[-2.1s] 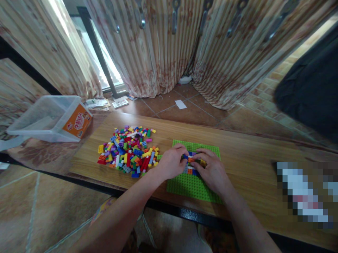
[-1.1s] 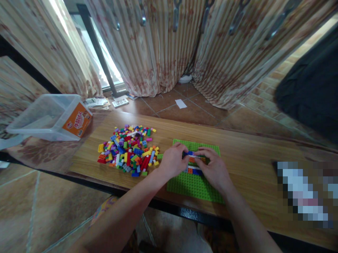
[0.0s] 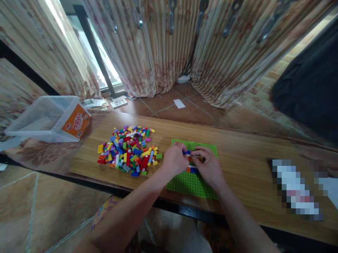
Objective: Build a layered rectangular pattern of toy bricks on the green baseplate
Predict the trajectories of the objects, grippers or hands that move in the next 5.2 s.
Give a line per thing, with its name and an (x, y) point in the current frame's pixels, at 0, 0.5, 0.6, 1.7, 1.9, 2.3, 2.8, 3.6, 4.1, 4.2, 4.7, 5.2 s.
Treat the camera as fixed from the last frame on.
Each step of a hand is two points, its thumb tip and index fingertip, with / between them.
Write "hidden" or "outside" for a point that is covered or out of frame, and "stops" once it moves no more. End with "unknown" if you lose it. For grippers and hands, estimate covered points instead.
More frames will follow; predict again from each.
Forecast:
small lime green brick: hidden hidden hidden hidden hidden hidden hidden hidden (149, 138) (164, 144) (195, 155) (205, 154)
left hand: (184, 155)/(186, 152) (186, 158)/(186, 154) (185, 157)/(186, 154) (183, 157)/(186, 153) (183, 155)/(187, 153) (182, 150)/(187, 149) (124, 144)/(129, 139) (128, 144)/(128, 145) (148, 139)/(150, 139) (164, 145)/(165, 146) (196, 156)/(192, 156) (189, 153)/(189, 155)
right hand: (193, 156)/(190, 156) (194, 159)/(191, 155) (193, 159)/(191, 155) (193, 159)/(191, 154) (199, 156)/(195, 150) (184, 165)/(186, 149) (185, 166)/(185, 152) (188, 163)/(188, 152) (191, 159)/(188, 151) (189, 161)/(187, 151) (194, 158)/(191, 152) (205, 157)/(203, 153)

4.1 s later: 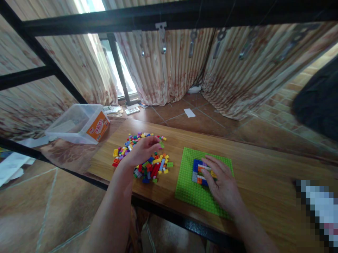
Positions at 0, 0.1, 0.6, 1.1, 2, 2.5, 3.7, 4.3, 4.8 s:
small lime green brick: (162, 145) (177, 153) (208, 166) (218, 166) (207, 170) (208, 170) (209, 171) stops
left hand: (161, 146)/(162, 147) (176, 154)/(177, 154) (209, 168)/(205, 167) (202, 163)/(201, 166) (201, 165)/(201, 167) (201, 166)/(203, 169) (202, 175)/(203, 176) stops
right hand: (203, 171)/(200, 161) (201, 172)/(199, 161) (207, 170)/(204, 163) (219, 169)/(216, 165) (210, 172)/(207, 169) (212, 171)/(210, 167) stops

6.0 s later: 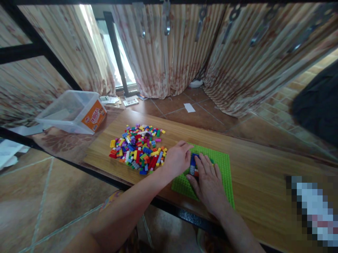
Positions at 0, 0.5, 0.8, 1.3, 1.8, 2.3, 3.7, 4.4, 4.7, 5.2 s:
flat blue brick: hidden hidden hidden hidden hidden hidden (165, 142) (200, 156) (202, 157) (198, 155)
left hand: (189, 152)/(194, 148) (192, 158)/(196, 156) (192, 159)/(196, 158) (194, 162)/(195, 160) (193, 163)/(195, 160) (194, 162)/(197, 157) (163, 143)/(164, 146) (204, 161)/(204, 159) (210, 163)/(205, 165) (201, 159)/(200, 159)
right hand: (189, 173)/(195, 156) (197, 172)/(204, 154) (206, 170)/(207, 160) (199, 169)/(202, 162) (195, 168)/(197, 155) (193, 171)/(197, 155) (209, 166)/(211, 154) (199, 165)/(199, 156) (200, 167)/(199, 156) (224, 165)/(226, 159)

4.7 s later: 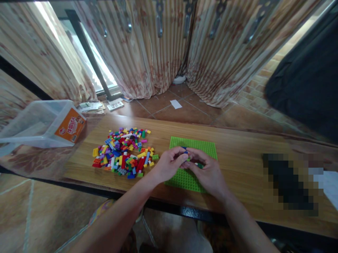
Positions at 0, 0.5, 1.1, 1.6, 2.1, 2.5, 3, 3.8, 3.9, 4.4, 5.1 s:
flat blue brick: (185, 152) (182, 150) (182, 151) (181, 151) (182, 155) (182, 157) stops
left hand: (192, 156)/(190, 159) (185, 154)/(185, 154) (183, 154)/(183, 156) (182, 155)/(182, 157) (184, 160)/(183, 158) (184, 162)/(183, 162) (185, 165)/(183, 164) (181, 162)/(181, 161) stops
right hand: (185, 162)/(184, 151) (207, 156)/(208, 150) (190, 161)/(187, 157) (190, 159)/(190, 159) (190, 159)/(192, 163) (190, 160)/(190, 164) (189, 161)/(191, 165) (190, 161)/(186, 155) (189, 161)/(187, 155) (193, 160)/(191, 156) (197, 156)/(195, 154)

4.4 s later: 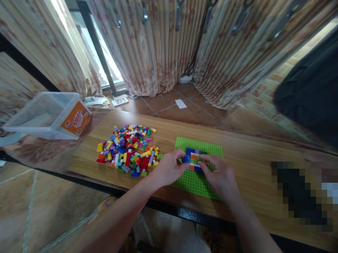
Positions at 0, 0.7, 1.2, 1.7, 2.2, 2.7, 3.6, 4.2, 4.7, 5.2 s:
flat blue brick: (186, 160) (186, 159) (179, 151) (174, 150) (170, 150) stops
left hand: (187, 164)/(187, 163) (187, 164)/(187, 163) (178, 155)/(178, 153) (181, 153)/(184, 149) (191, 166)/(192, 165) (192, 167)/(192, 166) (194, 166)/(192, 168) (191, 162)/(195, 163) stops
right hand: (200, 162)/(197, 158) (203, 159)/(201, 156) (197, 158)/(199, 150) (200, 159)/(199, 151) (199, 159)/(198, 151) (198, 159)/(199, 150) stops

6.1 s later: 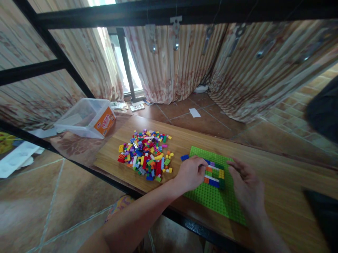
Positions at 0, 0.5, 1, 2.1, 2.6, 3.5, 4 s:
left hand: (203, 168)/(209, 170) (203, 161)/(199, 165) (150, 144)/(154, 144) (150, 144)/(153, 145) (151, 138)/(151, 137) (216, 169)/(214, 170) (209, 169)/(210, 169)
right hand: (229, 167)/(231, 159) (223, 169)/(224, 163) (221, 170)/(220, 166) (215, 171)/(214, 168) (219, 170)/(217, 166) (216, 178)/(212, 171) (217, 176)/(214, 172)

